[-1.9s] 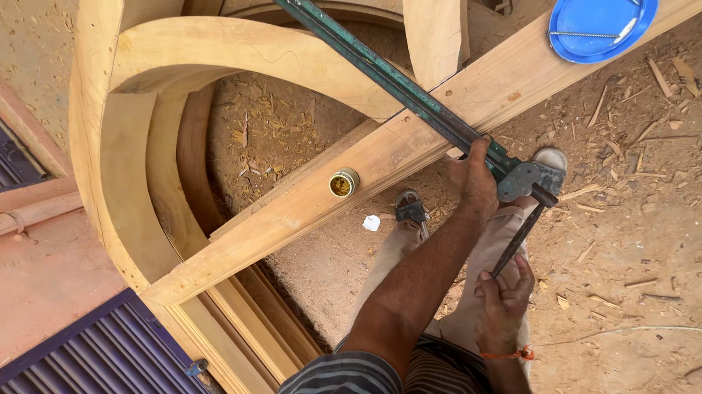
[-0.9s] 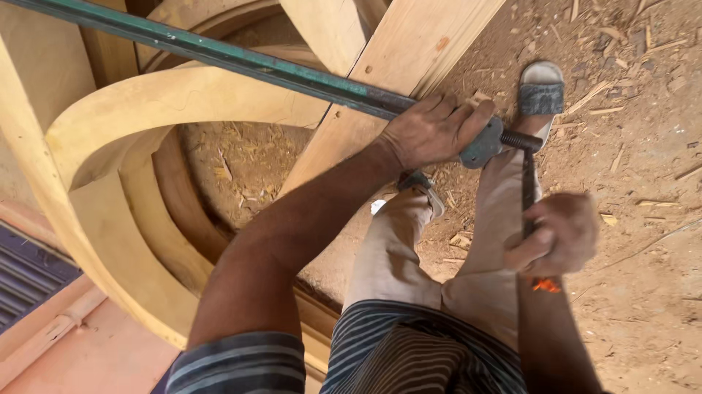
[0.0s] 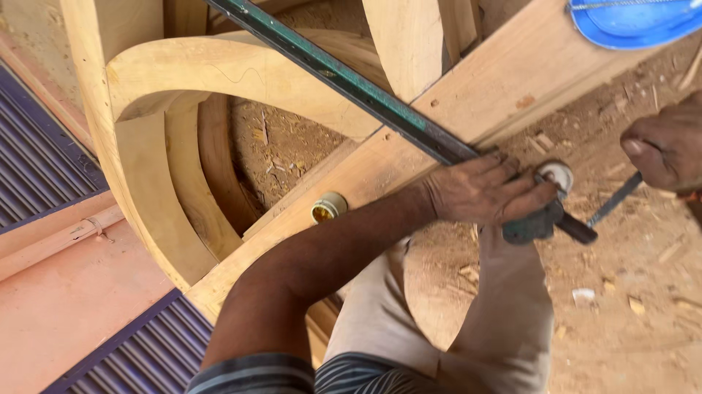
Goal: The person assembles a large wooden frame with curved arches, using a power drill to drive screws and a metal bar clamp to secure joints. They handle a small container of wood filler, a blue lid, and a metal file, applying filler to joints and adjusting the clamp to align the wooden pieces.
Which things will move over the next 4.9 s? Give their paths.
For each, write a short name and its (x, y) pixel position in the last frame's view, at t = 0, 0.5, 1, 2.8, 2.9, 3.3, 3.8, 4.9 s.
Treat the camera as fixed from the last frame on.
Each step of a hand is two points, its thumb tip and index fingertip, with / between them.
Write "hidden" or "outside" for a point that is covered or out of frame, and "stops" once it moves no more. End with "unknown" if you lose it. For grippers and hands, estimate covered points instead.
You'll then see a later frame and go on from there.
green metal bar clamp: (378, 104) (372, 83) (391, 73) (392, 65) (386, 71) (376, 42) (386, 33) (411, 51)
dark metal file: (618, 197) (571, 198) (565, 250) (695, 143) (690, 135) (675, 164) (655, 158) (563, 211)
left hand: (530, 198)/(555, 184) (547, 188)/(573, 143) (549, 185)/(590, 130) (618, 173)/(608, 161) (608, 180)/(599, 167) (637, 179)/(618, 184) (648, 158)/(630, 157) (639, 148)/(621, 146)
right hand: (634, 144)/(634, 146) (608, 189)/(557, 194) (598, 261)/(562, 238) (673, 48)/(682, 48) (674, 44)/(685, 46) (662, 109)/(677, 105) (630, 115)/(638, 121) (590, 204)/(552, 224)

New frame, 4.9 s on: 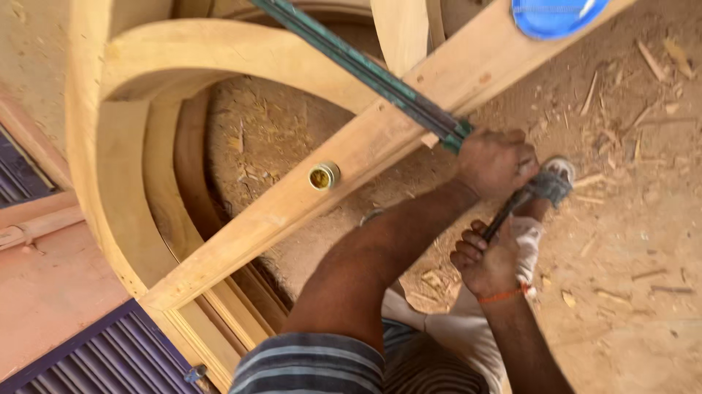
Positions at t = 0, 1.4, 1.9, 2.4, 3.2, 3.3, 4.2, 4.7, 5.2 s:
green metal bar clamp: (373, 74) (372, 84) (382, 91) (388, 78) (378, 39) (384, 65) (406, 80) (396, 36) (405, 47)
dark metal file: (499, 219) (548, 185) (586, 176) (601, 166) (626, 185) (620, 185) (589, 183) (570, 174) (545, 185)
left hand: (548, 162)/(537, 161) (536, 155)/(528, 155) (540, 172)/(534, 167) (550, 164)/(550, 156) (622, 162)/(608, 159) (618, 185)/(608, 178) (568, 154)/(557, 147) (609, 139)/(587, 139) (585, 150)/(567, 152)
right hand: (520, 214)/(490, 229) (599, 178)/(594, 153) (687, 74)/(672, 77) (687, 65)/(680, 65) (637, 113)/(622, 117) (645, 113)/(631, 115) (587, 121)/(575, 118) (546, 119)/(537, 131) (562, 150)/(542, 161)

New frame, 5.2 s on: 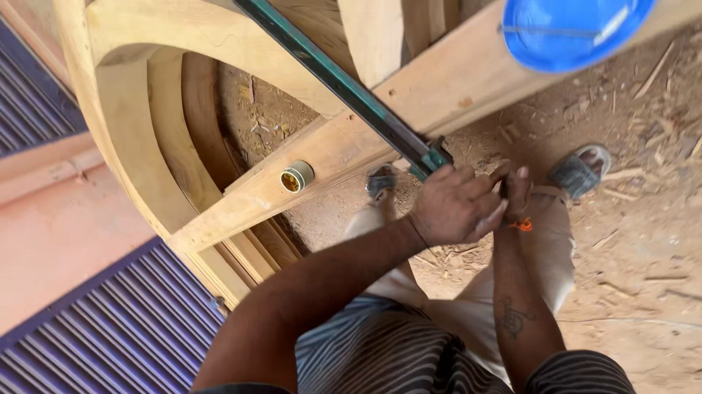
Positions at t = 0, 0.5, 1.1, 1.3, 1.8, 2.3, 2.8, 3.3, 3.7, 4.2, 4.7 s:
green metal bar clamp: (340, 83) (360, 72) (339, 63) (301, 68) (331, 53) (322, 58) (359, 83) (380, 108) (396, 119) (416, 140) (412, 134)
dark metal file: (503, 192) (500, 181) (575, 204) (656, 34) outside outside outside outside outside (632, 100) (554, 186)
left hand: (502, 206)/(488, 203) (533, 147)/(523, 136) (512, 169)/(505, 155) (477, 160)/(474, 143) (517, 179)/(508, 169) (486, 178)/(481, 168) (460, 169)/(449, 185) (434, 152)/(432, 171) (440, 160)/(436, 176) (452, 157)/(440, 171) (452, 155)/(443, 165)
right hand: (520, 163)/(500, 171) (527, 167)/(499, 176) (575, 198)/(564, 194) (634, 63)/(654, 46) outside (432, 150)/(435, 142) (499, 165)/(505, 164) (493, 143)/(492, 141) outside (639, 121)/(639, 104) (533, 198)/(534, 189)

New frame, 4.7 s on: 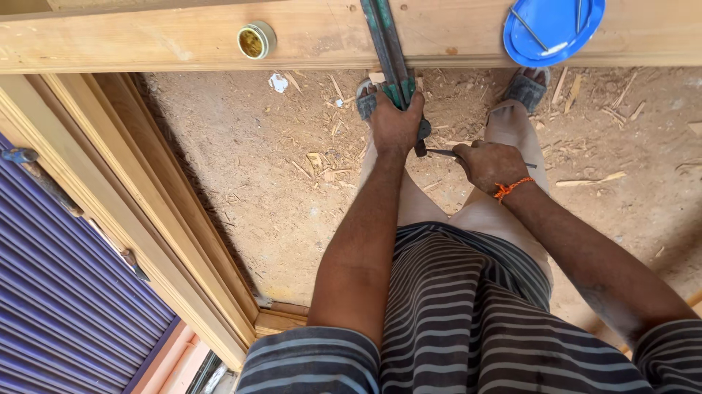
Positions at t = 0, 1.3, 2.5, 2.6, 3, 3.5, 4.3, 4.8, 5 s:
green metal bar clamp: (387, 49) outside (382, 64) (382, 69) (385, 57) (374, 8) outside outside outside
dark metal file: (477, 158) (451, 121) (439, 173) (434, 178) (420, 174) (425, 177) (437, 184) (449, 176) (453, 173)
left hand: (418, 94)/(398, 98) (429, 62)/(372, 57) (406, 95)/(372, 91) (404, 98)/(366, 91) (412, 98)/(361, 83) (416, 102)/(361, 85) (421, 71)/(358, 64) (429, 95)/(370, 88) (430, 102)/(375, 92)
right hand: (457, 161)/(457, 152) (450, 133)/(452, 120) (442, 176)/(442, 162) (438, 182)/(440, 170) (427, 184)/(438, 180) (400, 166)/(384, 176) (414, 169)/(423, 171) (456, 177)/(460, 164) (475, 181)/(483, 170)

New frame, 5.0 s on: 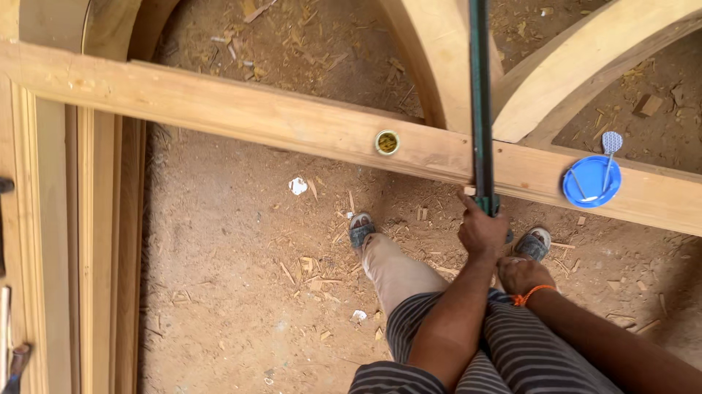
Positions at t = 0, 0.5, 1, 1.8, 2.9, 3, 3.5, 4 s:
green metal bar clamp: (480, 104) (493, 105) (445, 115) (436, 82) (431, 69) (449, 74) (427, 34) (421, 103)
dark metal file: (501, 266) (500, 263) (490, 243) (549, 265) (661, 186) stops
left hand: (503, 207)/(452, 190) (497, 207)/(451, 185) (495, 194)/(448, 174) (512, 220)/(469, 208) (499, 215)/(452, 201) (511, 214)/(463, 198) (483, 180)/(456, 173) (473, 203)/(461, 194)
right hand: (507, 275)/(510, 267) (514, 271)/(510, 263) (507, 249)/(500, 242) (552, 273)/(551, 257) (693, 66)/(694, 37) outside (526, 198)/(528, 180) (510, 241)/(510, 234)

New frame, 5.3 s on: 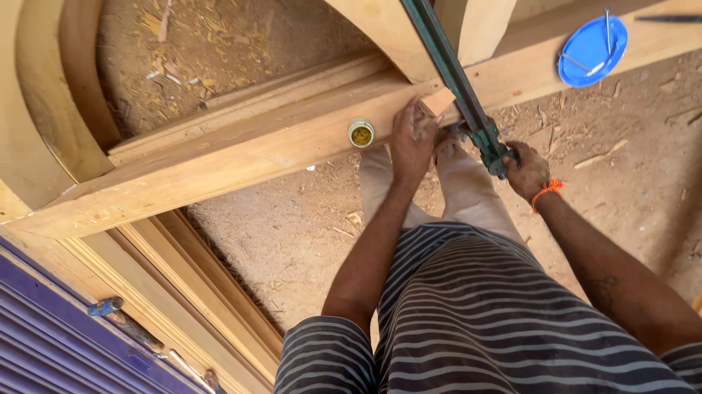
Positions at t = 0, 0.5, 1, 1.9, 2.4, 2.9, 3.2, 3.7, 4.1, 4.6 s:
green metal bar clamp: (452, 74) outside outside outside outside (371, 12) stops
small wooden block: (438, 102) (466, 100) (493, 98) (493, 98) (493, 98) (493, 98) (493, 98) (493, 98) hidden hidden
long silver screw: (552, 87) (552, 87) (552, 87) (552, 87) (552, 87) (552, 87) (552, 87) (546, 85) (522, 62) (432, 51)
long silver screw: (592, 58) (592, 58) (592, 58) (592, 58) (592, 58) (592, 58) (615, 50) (626, 51) (541, 65) (448, 45)
left hand: (438, 119)/(419, 97) (479, 104)/(478, 73) outside outside outside outside (574, 101)/(586, 76) (563, 93)/(558, 83) (545, 70)/(534, 65) (432, 56)/(429, 49)
right hand: (507, 160)/(511, 142) (520, 147)/(538, 123) outside outside outside (620, 82)/(627, 77) (606, 63)/(623, 50) (609, 61)/(617, 54) (530, 82)/(531, 74) (440, 56)/(444, 46)

